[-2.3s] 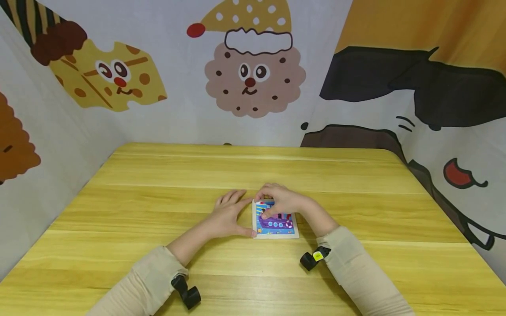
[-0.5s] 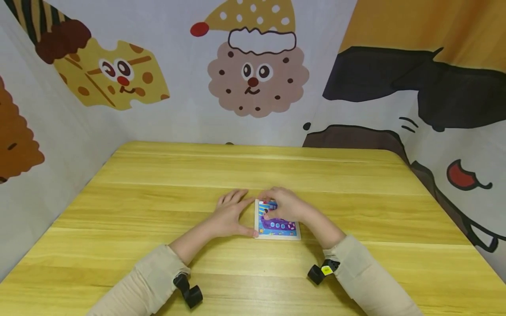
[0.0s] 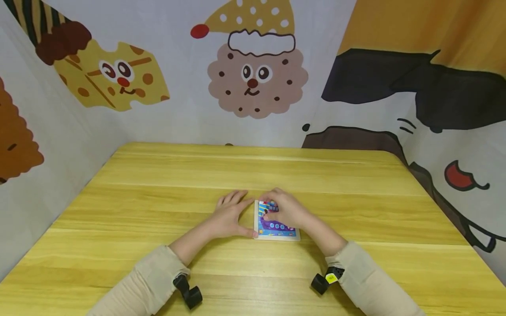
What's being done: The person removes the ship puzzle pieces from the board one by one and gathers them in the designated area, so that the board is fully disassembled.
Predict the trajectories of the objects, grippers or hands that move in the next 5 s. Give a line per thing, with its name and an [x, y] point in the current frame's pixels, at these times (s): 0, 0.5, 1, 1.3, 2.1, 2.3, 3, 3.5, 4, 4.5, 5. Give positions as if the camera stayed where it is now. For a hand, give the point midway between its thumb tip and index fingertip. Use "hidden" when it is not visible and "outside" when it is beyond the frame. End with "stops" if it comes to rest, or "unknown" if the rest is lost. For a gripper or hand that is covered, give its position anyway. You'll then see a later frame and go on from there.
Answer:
blue and white striped puzzle piece: [264, 208] [265, 208] [267, 205] [276, 202] [305, 203] [307, 203] [308, 204] [307, 206] [308, 205] [308, 205] hidden
right hand: [262, 209] [265, 206] [268, 203] [278, 199] [308, 200] [311, 200] [310, 201] [309, 203] [308, 199] [292, 203] [276, 208]

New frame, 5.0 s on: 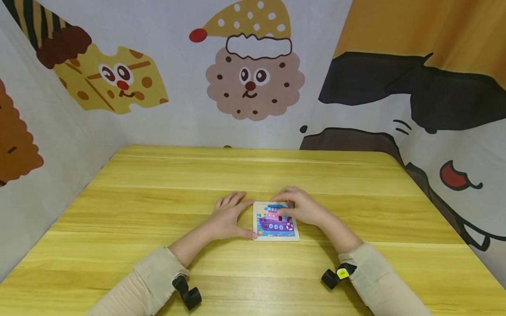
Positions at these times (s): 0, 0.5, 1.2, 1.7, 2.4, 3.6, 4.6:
puzzle piece with cabin windows: [274, 209] [274, 209] [274, 209] [274, 208] [275, 207] [293, 202] [321, 201]
right hand: [274, 209] [270, 211] [270, 212] [270, 211] [271, 209] [298, 201] [325, 199]

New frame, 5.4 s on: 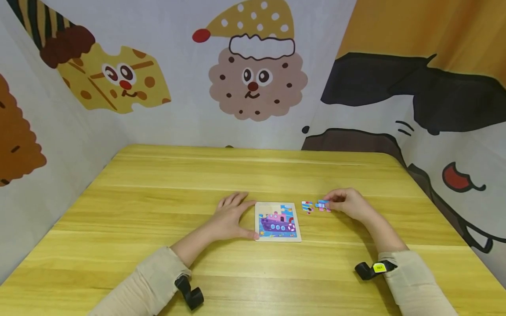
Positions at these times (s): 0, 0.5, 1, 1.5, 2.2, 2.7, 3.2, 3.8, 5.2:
right hand: [327, 204] [327, 205] [325, 202] [313, 199] [294, 210] [287, 214] [285, 217] [285, 216] [288, 209]

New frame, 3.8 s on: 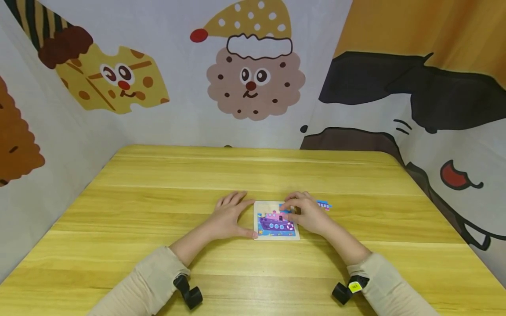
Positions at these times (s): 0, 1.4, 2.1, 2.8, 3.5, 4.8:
blue sky corner puzzle piece: [286, 209] [288, 208] [296, 203] [323, 198] [342, 200] [339, 206]
right hand: [284, 215] [286, 208] [296, 201] [322, 196] [342, 197] [340, 204]

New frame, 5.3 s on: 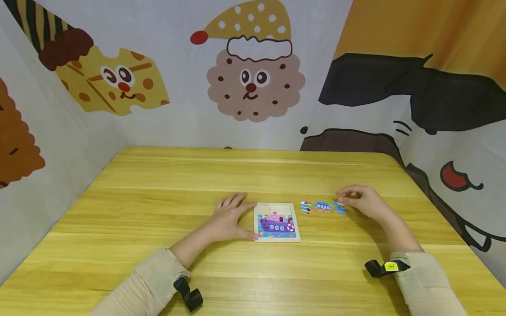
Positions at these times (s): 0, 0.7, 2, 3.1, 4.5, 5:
right hand: [340, 197] [322, 190] [279, 219] [270, 222] stops

